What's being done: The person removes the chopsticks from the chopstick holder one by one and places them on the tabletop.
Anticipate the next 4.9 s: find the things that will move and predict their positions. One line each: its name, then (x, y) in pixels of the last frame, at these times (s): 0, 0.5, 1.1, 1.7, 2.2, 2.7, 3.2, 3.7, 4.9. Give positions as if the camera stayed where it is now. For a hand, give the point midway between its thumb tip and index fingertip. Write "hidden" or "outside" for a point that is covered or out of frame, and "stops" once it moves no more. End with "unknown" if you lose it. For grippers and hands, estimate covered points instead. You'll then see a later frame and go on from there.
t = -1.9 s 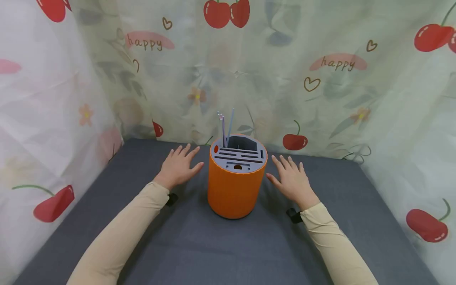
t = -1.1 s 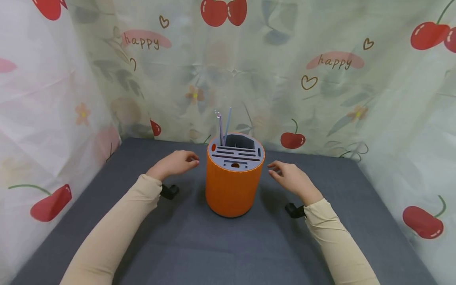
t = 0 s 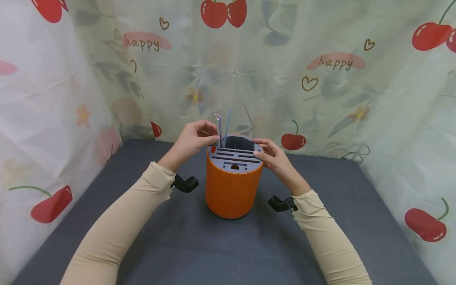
pink chopstick: hidden (220, 133) (213, 115) (184, 157) (191, 197) (192, 200) stops
left hand: (219, 136) (220, 136) (210, 98) (185, 123) (197, 167) (199, 174) (198, 175) (198, 173) (221, 136)

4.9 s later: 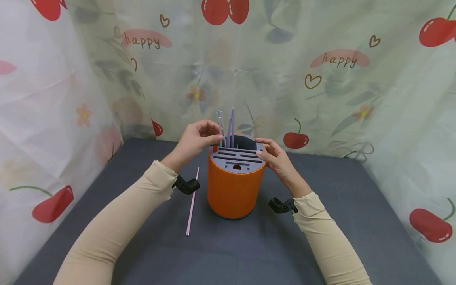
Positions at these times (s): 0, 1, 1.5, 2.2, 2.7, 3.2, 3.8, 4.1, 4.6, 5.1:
pale green chopstick: (221, 131) (177, 107) (180, 187) (181, 200) stops
left hand: (222, 135) (168, 75) (186, 157) (189, 172) (189, 174) (189, 173) (191, 160) (205, 126) (220, 128) (221, 130)

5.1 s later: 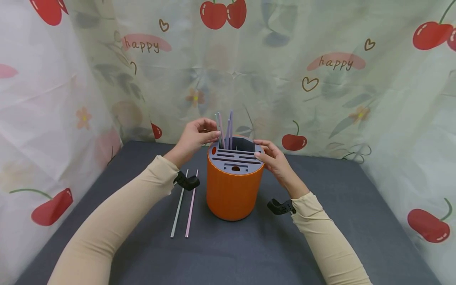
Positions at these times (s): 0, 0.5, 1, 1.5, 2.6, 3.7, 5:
pale green chopstick: (219, 132) (198, 92) (174, 153) (172, 197) (174, 203) stops
left hand: (220, 132) (192, 74) (176, 120) (181, 167) (184, 176) (186, 158) (220, 132)

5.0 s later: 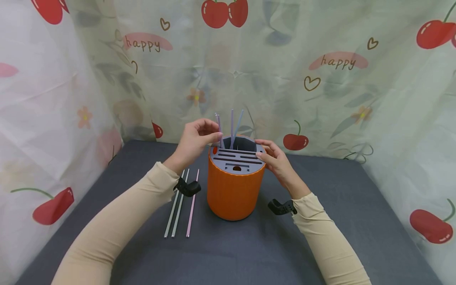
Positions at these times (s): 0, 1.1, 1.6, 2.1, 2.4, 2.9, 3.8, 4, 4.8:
purple chopstick: (219, 132) (166, 178) (167, 201) stops
left hand: (221, 132) (172, 146) (178, 172) (179, 175) (179, 176) (179, 176) (203, 123) (214, 124) (221, 125)

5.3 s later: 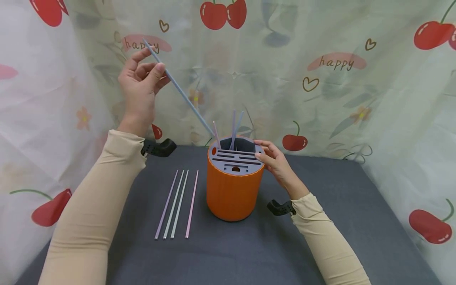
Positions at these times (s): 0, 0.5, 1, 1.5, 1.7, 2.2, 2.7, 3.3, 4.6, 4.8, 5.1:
light blue chopstick: (180, 90) (167, 157) (155, 197) (155, 203) stops
pink chopstick: (217, 135) (217, 135) (217, 135) (217, 135) (217, 135) (217, 135) (217, 135) (217, 135) (171, 128) (178, 161) (183, 190)
left hand: (164, 61) (168, 124) (167, 167) (168, 174) (169, 175) (169, 174) (179, 144) (219, 138) (165, 97) (178, 129) (189, 158)

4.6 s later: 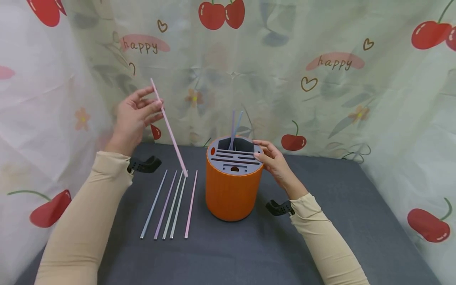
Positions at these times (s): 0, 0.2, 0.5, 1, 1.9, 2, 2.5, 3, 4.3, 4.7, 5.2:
pink chopstick: (169, 127) (176, 161) (182, 191) (183, 203) stops
purple chopstick: (233, 130) (233, 130) (233, 130) (233, 130) (233, 130) (233, 130) (233, 130) (233, 130) (232, 130) (204, 91) (161, 155)
left hand: (163, 97) (177, 129) (188, 158) (191, 172) (193, 178) (193, 178) (193, 177) (204, 120) (233, 121) (192, 62) (168, 119)

